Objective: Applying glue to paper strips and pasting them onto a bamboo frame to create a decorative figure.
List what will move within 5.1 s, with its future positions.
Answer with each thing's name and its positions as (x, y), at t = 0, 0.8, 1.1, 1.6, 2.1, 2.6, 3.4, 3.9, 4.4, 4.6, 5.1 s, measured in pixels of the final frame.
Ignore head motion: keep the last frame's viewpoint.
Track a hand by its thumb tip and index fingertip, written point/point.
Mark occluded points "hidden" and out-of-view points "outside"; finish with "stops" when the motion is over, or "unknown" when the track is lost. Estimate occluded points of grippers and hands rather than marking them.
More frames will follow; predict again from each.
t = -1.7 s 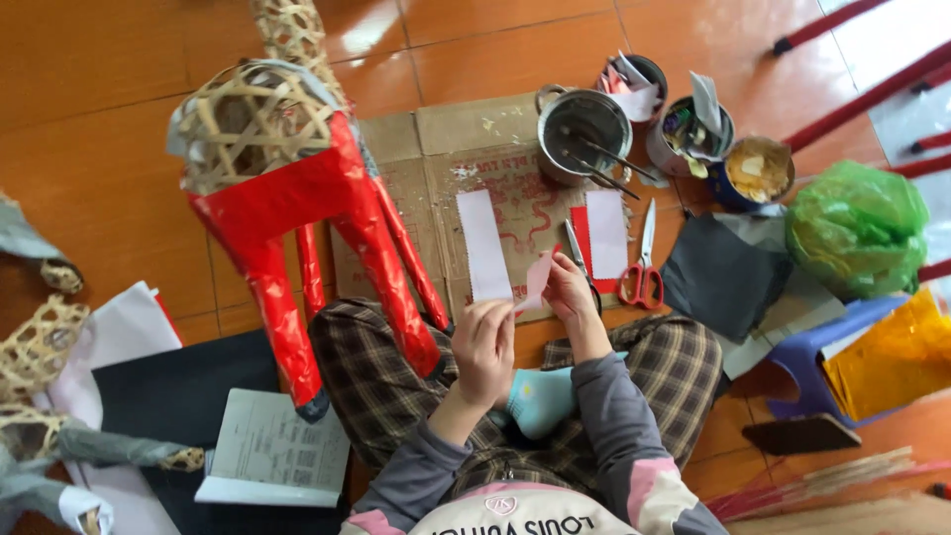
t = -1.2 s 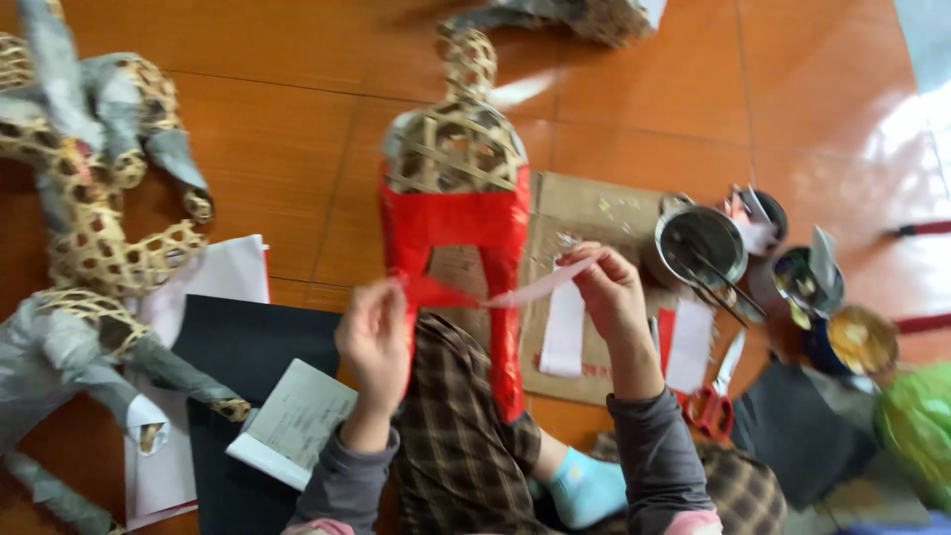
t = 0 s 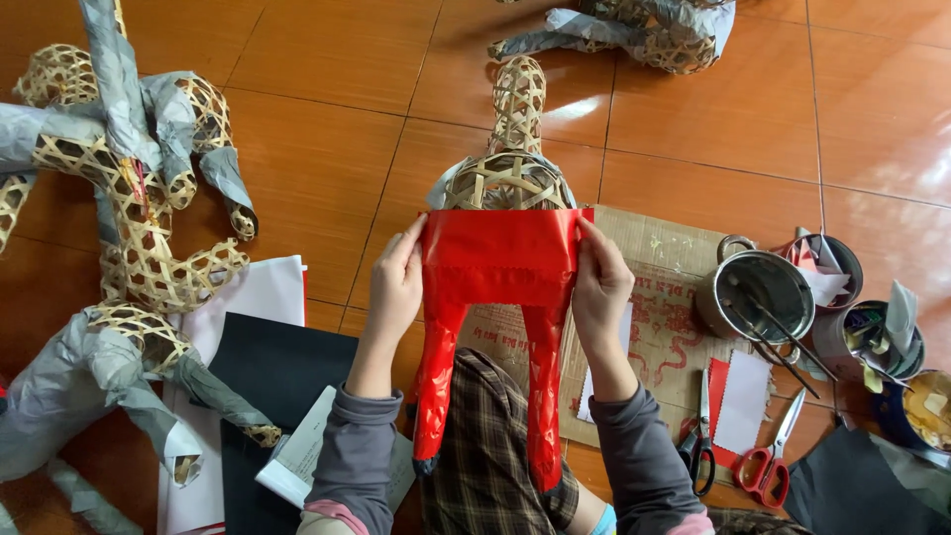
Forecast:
thin glue brush: (779, 358) (779, 358) (779, 358) (779, 358) (744, 307) (648, 350) (623, 448) (646, 413) (622, 333) (644, 337) (645, 434)
left hand: (417, 242)/(426, 213) (393, 235)/(402, 214) (340, 251)/(343, 226) (382, 354)/(394, 357) (614, 499)/(621, 491) (605, 439)/(607, 402) (579, 417)/(603, 399) (609, 450)/(612, 417) (622, 452)/(612, 419) stops
right hand: (586, 240)/(584, 216) (584, 246)/(575, 216) (570, 249)/(568, 219) (697, 336)/(698, 322) (763, 357)/(755, 334) (671, 383)/(660, 368) (668, 506)/(646, 473) (682, 461)/(669, 439) (644, 372)/(637, 353) (661, 375)/(658, 361) (694, 473)/(676, 456)

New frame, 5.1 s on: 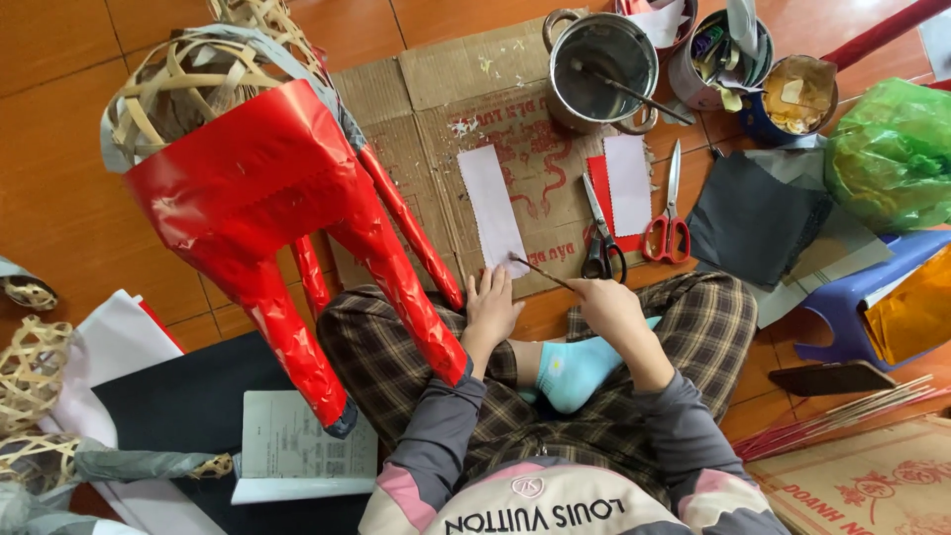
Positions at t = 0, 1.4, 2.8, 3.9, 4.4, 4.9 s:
bamboo horse frame with red legs: (241, 149) (241, 149) (241, 149) (204, 158) (190, 156) (189, 163)
red and white paper strip: (492, 211) (519, 220) (169, 124) (169, 131) (166, 129) (166, 140)
thin glue brush: (544, 273) (623, 125) stops
left hand: (523, 302)/(506, 274) (516, 263)/(518, 262) outside (36, 194)/(51, 136) (37, 197)/(47, 145) (134, 336)/(124, 285)
right hand: (585, 292)/(568, 284) (544, 225)/(550, 197) (296, 64)/(304, 104) (228, 64)/(248, 62) (262, 103)/(231, 44) (394, 227)/(366, 218)

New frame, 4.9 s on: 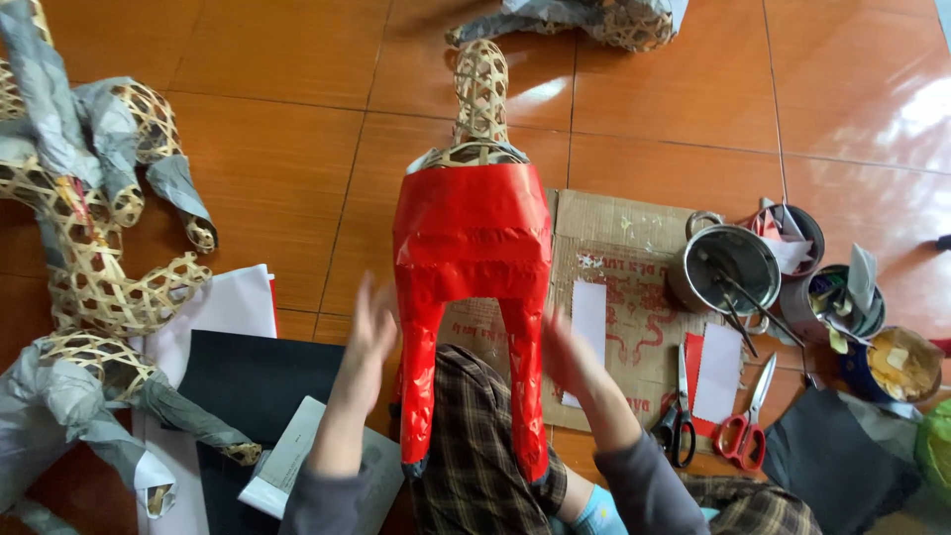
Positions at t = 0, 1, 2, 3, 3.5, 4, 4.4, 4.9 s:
bamboo horse frame with red legs: (474, 215) (536, 209) (537, 181) stops
thin glue brush: (736, 320) (736, 320) (736, 320) (733, 283) (715, 269) (642, 326) (631, 308) (617, 417)
left hand: (389, 311)/(370, 270) (477, 315)/(479, 302) (544, 382)/(542, 369) (604, 409)/(603, 379) (613, 411)/(608, 380) (623, 420)/(613, 381) (600, 402)/(604, 386) (578, 372)/(592, 362)
right hand: (558, 315)/(527, 297) (560, 320)/(554, 298) (595, 376)/(594, 354) (753, 325)/(748, 321) (737, 309)/(731, 298) (671, 365)/(667, 351) (651, 356)/(649, 337) (654, 472)/(641, 447)

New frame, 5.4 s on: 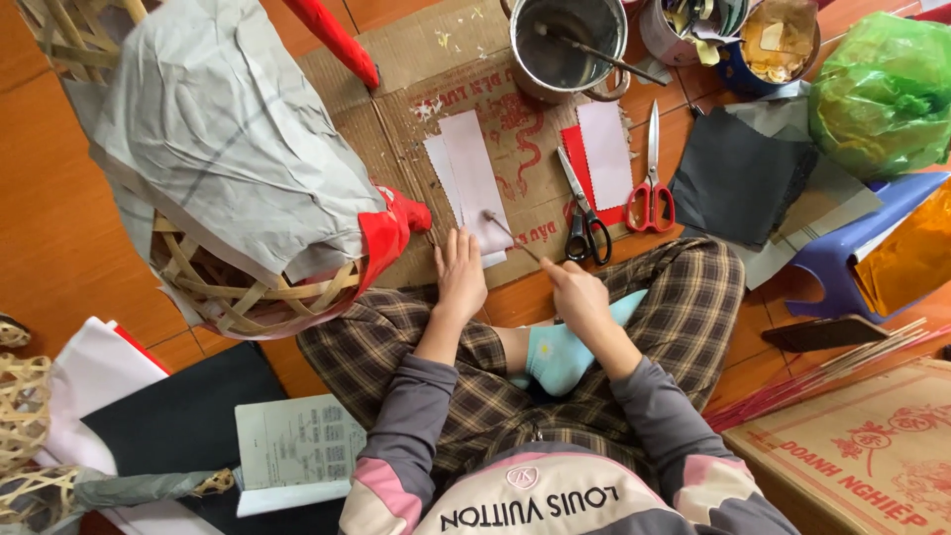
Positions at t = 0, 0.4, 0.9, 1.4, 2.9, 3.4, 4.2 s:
red and white paper strip: (475, 181) (475, 181) (475, 181) (475, 178) (337, 296) stops
thin glue brush: (517, 241) (511, 197) (490, 144) (552, 91) (589, 76) stops
left hand: (468, 282)/(474, 238) (501, 280)/(489, 244) (505, 277)/(488, 243) (488, 250)/(489, 235) (100, 381)/(129, 359) (98, 345)/(135, 324) (93, 296)/(117, 223)
right hand: (558, 283)/(545, 264) (549, 240)/(538, 223) (508, 183)/(511, 175) (555, 118)/(548, 109) (363, 284)/(346, 294) (347, 275)/(345, 264) (347, 236)/(327, 140)

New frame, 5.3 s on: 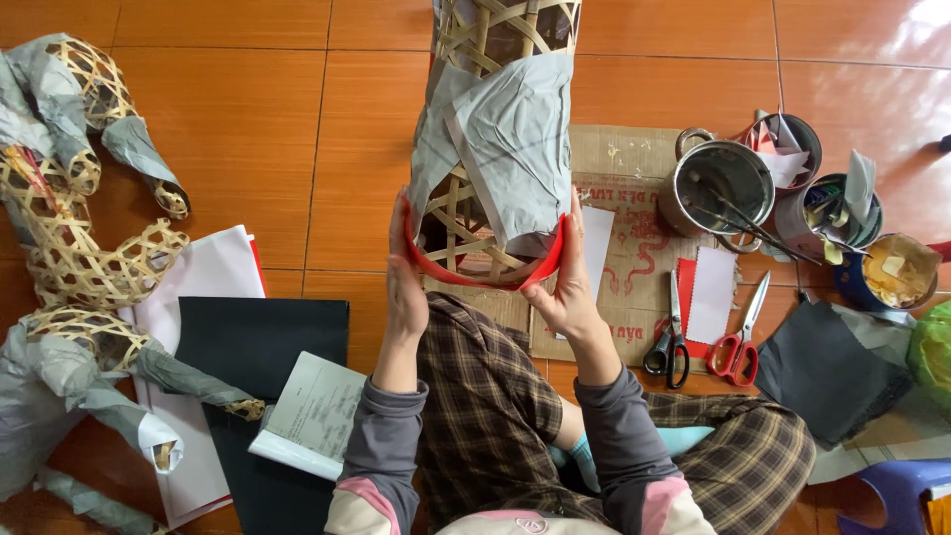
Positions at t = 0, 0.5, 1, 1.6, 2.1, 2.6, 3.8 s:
thin glue brush: (743, 230) (743, 230) (743, 230) (743, 230) (743, 230) (742, 204) (625, 231)
left hand: (387, 260)/(401, 196) (402, 258)/(393, 198) (384, 236)/(393, 185) (400, 176)/(390, 159) (585, 318)/(588, 314) (579, 316)/(584, 311) (568, 314)/(572, 307)
right hand: (520, 289)/(570, 209) (564, 264)/(571, 200) (607, 227)/(595, 161) (607, 199)/(609, 168) (643, 253)/(638, 245) (762, 233)/(761, 233) (633, 271)/(627, 263)

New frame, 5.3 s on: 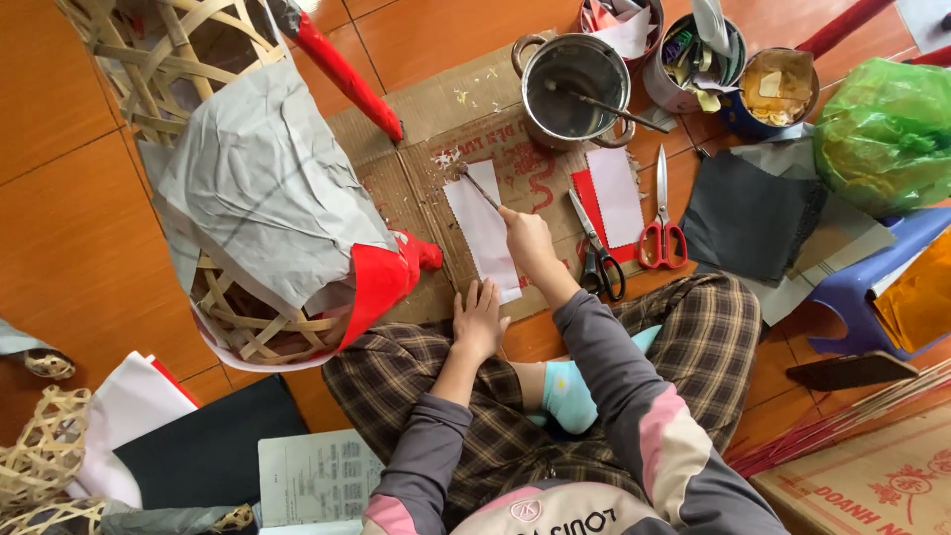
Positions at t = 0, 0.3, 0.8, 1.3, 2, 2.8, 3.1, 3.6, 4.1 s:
red and white paper strip: (489, 229) (489, 229) (489, 228) (515, 266) (390, 394) (319, 377) (320, 333) (312, 329) (325, 317)
thin glue brush: (484, 193) (518, 197) (579, 122) (606, 148) stops
left hand: (509, 319)/(495, 287) (509, 318)/(496, 286) (488, 278)/(486, 273) (475, 327)/(475, 325) (263, 487)/(263, 483) (126, 481)/(152, 461) (119, 423)/(159, 406) (86, 399)/(153, 385) (140, 358)/(152, 312)
right hand: (510, 222)/(500, 212) (529, 224)/(527, 209) (586, 152)/(573, 156) (521, 248)/(524, 223) (450, 357)/(433, 310) (417, 361)/(406, 355) (390, 296)/(388, 304) (369, 303)/(374, 306) (364, 268)/(368, 263)

